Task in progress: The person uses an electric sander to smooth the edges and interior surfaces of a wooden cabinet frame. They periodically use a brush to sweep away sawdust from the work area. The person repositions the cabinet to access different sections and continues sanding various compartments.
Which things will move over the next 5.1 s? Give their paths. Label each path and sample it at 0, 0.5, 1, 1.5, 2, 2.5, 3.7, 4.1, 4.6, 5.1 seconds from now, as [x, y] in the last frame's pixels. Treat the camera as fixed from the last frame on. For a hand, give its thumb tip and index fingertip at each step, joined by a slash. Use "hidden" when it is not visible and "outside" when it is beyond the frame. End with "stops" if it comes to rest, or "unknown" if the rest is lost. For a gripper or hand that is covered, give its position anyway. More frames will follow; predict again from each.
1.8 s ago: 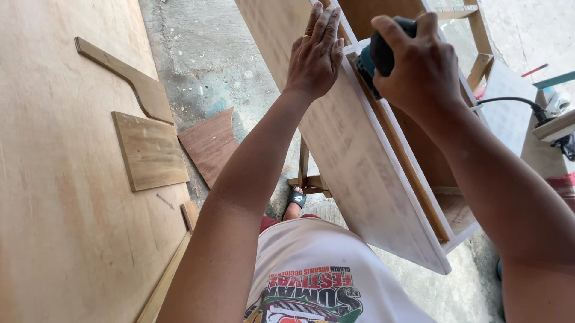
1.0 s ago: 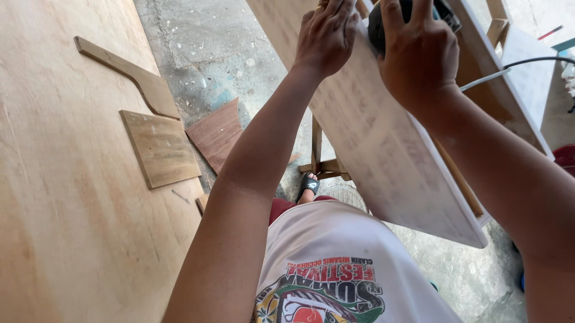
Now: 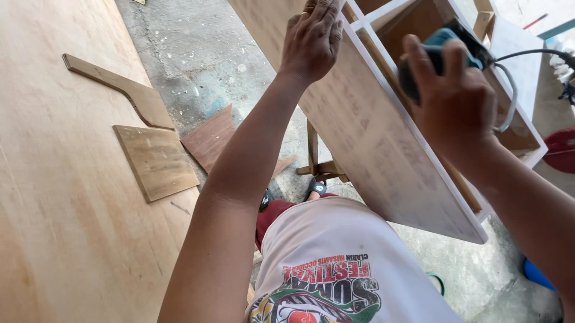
blue electric palm sander: [440, 61] [474, 67] [474, 53] [436, 51] [405, 13] [439, 8] [416, 24] [414, 30] [417, 24] [425, 42]
left hand: [339, 22]/outside [375, 59]/[367, 26] [384, 4]/[379, 10] [351, 65]/[346, 61] [373, 63]/[335, 39] [325, 13]/[319, 13] outside outside outside outside
right hand: [415, 94]/[412, 39] [462, 96]/[519, 36] [463, 78]/[524, 18] [434, 73]/[462, 7] [403, 24]/outside [443, 25]/outside [428, 30]/outside [433, 12]/[416, 6] [441, 10]/outside [431, 64]/[456, 9]

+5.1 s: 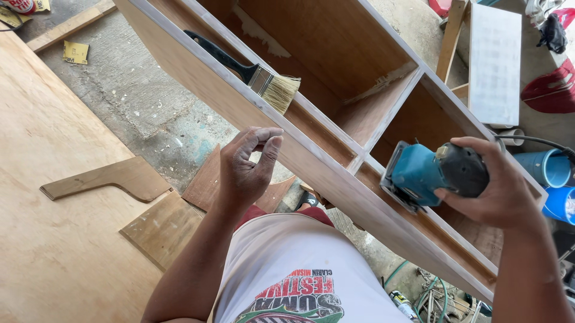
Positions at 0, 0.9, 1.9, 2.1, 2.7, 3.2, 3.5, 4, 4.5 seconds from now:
blue electric palm sander: [429, 174] [385, 102] [364, 114] [364, 114] [374, 113] [432, 123] [423, 135] [411, 141] [407, 143]
left hand: [275, 138]/[281, 134] [304, 132]/[305, 128] [300, 131]/[302, 130] [302, 133]/[302, 130] [299, 130]/[303, 130] [303, 128]/[306, 130] [307, 127]/[306, 128] stops
right hand: [439, 198]/[456, 145] [383, 99]/[377, 58] [343, 108]/[335, 75] [344, 111]/[330, 78] [375, 108]/[355, 69] [436, 156]/[468, 117] [414, 164]/[461, 138] [405, 167]/[448, 145] [399, 165]/[444, 148]

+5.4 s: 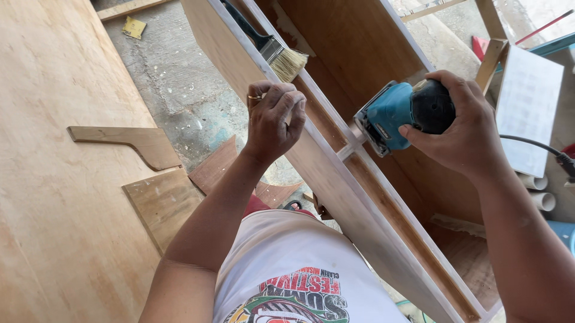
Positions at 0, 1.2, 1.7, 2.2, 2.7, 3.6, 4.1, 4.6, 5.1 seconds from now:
blue electric palm sander: [402, 114] [381, 100] [378, 107] [385, 110] [379, 104] [365, 99] [390, 139] [365, 117] [357, 96]
black-handled paintbrush: [270, 48] [270, 48] [270, 48] [270, 48] [270, 48] [270, 48] [271, 50] [288, 20] [250, 51]
left hand: [300, 101]/[302, 100] [292, 71]/[301, 52] [292, 72]/[303, 53] [292, 69]/[304, 53] [290, 70]/[303, 50] [292, 72]/[299, 39] [286, 70]/[289, 45] [292, 17]/[289, 8] [249, 30]/[244, 38]
right hand: [404, 131]/[425, 79] [368, 76]/[379, 87] [367, 81]/[379, 95] [376, 82]/[390, 99] [373, 77]/[390, 98] [372, 79]/[374, 67] [398, 164]/[410, 112] [369, 141]/[368, 87] [354, 114]/[353, 57]

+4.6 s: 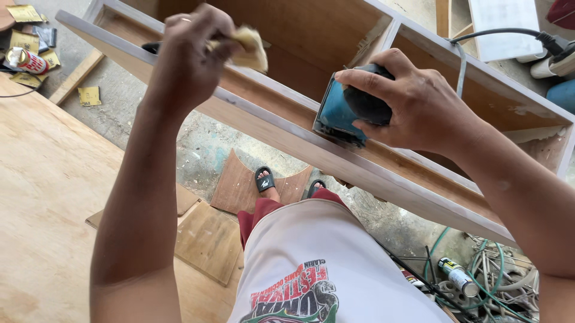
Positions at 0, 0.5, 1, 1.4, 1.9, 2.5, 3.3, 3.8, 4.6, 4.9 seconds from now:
blue electric palm sander: [350, 105] [334, 91] [372, 103] [370, 110] [363, 113] [274, 72] outside outside outside outside
black-handled paintbrush: [232, 47] [218, 101] [274, 170] [294, 170] [290, 164] [277, 150] [248, 122] stops
left hand: [235, 44]/[229, 38] [205, 89]/[203, 94] [308, 178]/[268, 138] [324, 168]/[286, 128] [320, 162]/[281, 124] [307, 143]/[242, 115] [281, 117]/[204, 99] stops
right hand: [364, 124]/[340, 77] [339, 106]/[313, 58] [378, 117]/[352, 77] [378, 118]/[343, 83] [374, 122]/[335, 88] [280, 81]/[244, 23] outside outside outside outside

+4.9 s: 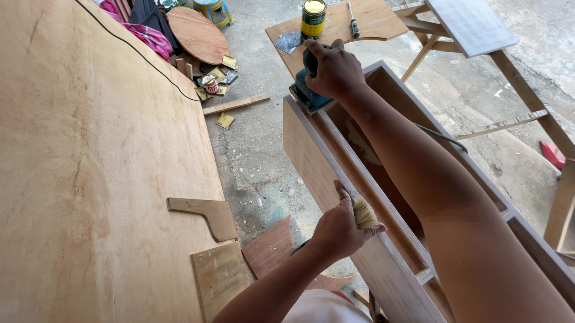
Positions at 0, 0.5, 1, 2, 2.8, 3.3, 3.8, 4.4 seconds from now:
blue electric palm sander: [310, 83] [312, 77] [305, 75] [372, 46] [391, 63] [464, 129] [531, 198] [493, 166]
black-handled paintbrush: [358, 214] [360, 217] [362, 219] [363, 218] [358, 217] [356, 211] [356, 213] [377, 234]
left hand: [385, 228]/[333, 181] [386, 229]/[334, 184] [385, 224]/[341, 188] [385, 226]/[338, 186] [380, 224]/[333, 183] [379, 223]/[333, 180] [379, 223]/[332, 180] [377, 242]/[386, 204]
right hand: [308, 77]/[307, 39] [295, 76]/[297, 43] [288, 80]/[297, 61] [362, 40]/[368, 13] [393, 56]/[406, 21] [467, 132]/[490, 94] [538, 206]/[567, 167] [490, 174]/[522, 131]

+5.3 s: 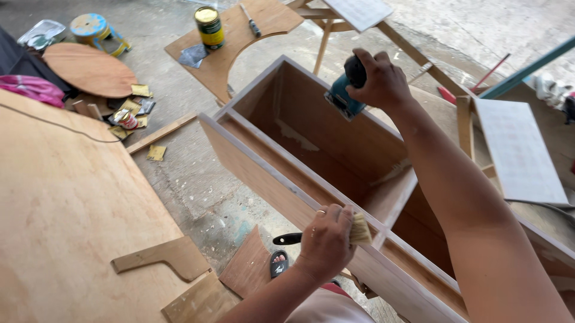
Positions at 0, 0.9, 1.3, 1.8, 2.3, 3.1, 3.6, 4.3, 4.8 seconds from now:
blue electric palm sander: [348, 88] [295, 47] [326, 80] [300, 73] [299, 50] [300, 47] [312, 61] [302, 56] [418, 133]
left hand: [351, 237]/[351, 206] [352, 242]/[354, 215] [351, 244]/[355, 215] [350, 245]/[352, 222] [350, 246]/[352, 221] [350, 243]/[353, 217] [346, 244]/[350, 219] [346, 240]/[353, 213] [341, 232]/[349, 213]
right hand: [349, 90]/[356, 49] [293, 43]/[300, 6] [329, 88]/[330, 49] [307, 79]/[293, 42] [300, 49]/[301, 13] [297, 44]/[306, 10] [311, 57]/[319, 25] [303, 58]/[302, 20] [424, 140]/[421, 100]

